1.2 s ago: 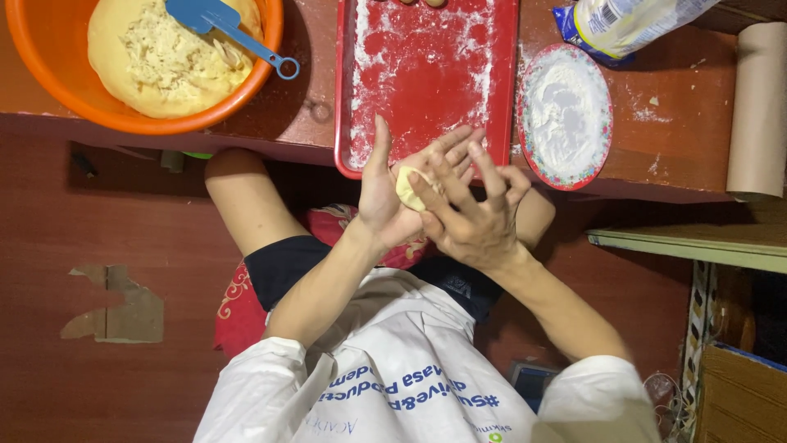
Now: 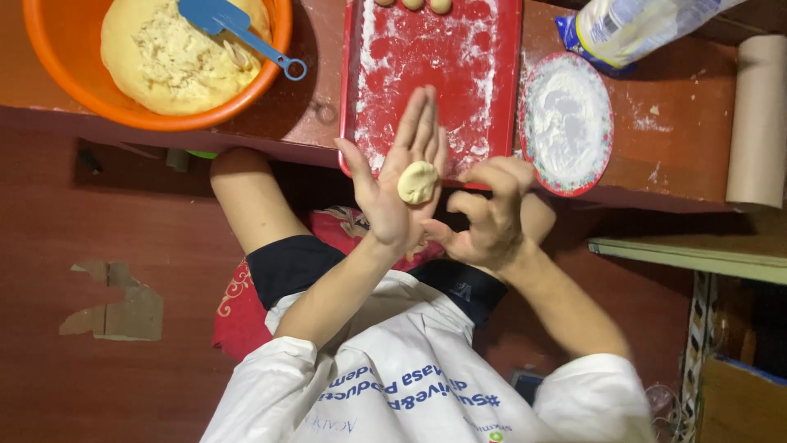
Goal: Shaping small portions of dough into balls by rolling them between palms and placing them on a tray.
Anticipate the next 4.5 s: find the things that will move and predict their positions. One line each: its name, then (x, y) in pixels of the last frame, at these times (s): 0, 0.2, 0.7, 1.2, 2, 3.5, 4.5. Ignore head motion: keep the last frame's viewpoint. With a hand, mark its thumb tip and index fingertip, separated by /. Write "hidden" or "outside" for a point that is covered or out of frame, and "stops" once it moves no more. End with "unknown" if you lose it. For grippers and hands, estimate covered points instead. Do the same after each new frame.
left hand: (335, 143)/(429, 91) (330, 161)/(404, 86) (336, 145)/(423, 80) (358, 125)/(443, 106) (373, 116)/(455, 100) (393, 123)/(436, 89) (404, 125)/(455, 105)
right hand: (419, 226)/(438, 196) (394, 208)/(428, 188) (412, 171)/(446, 166) (412, 209)/(410, 179) (414, 187)/(443, 148) (430, 172)/(433, 154) (423, 184)/(420, 162)

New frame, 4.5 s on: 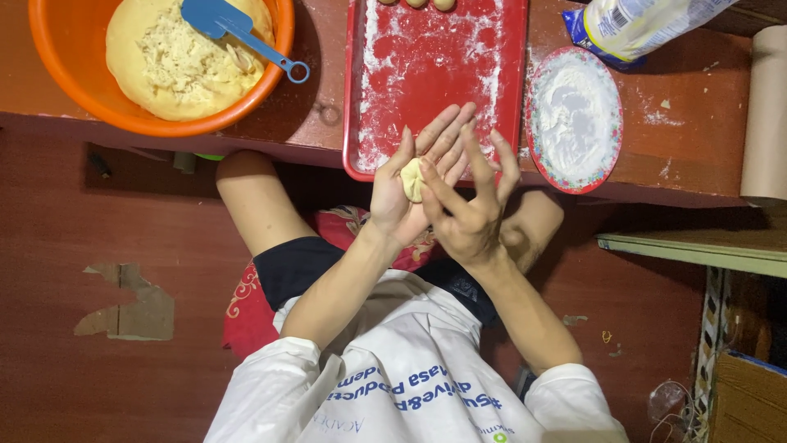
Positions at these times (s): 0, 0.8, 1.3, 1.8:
small pale yellow dough portion: (414, 181) (424, 196) (415, 181) (412, 179)
left hand: (405, 127)/(456, 105) (398, 127)/(487, 143) (348, 145)/(427, 94) (334, 169)/(400, 88)
right hand: (425, 186)/(421, 164) (438, 198)/(419, 171) (428, 208)/(458, 198) (409, 180)/(435, 191)

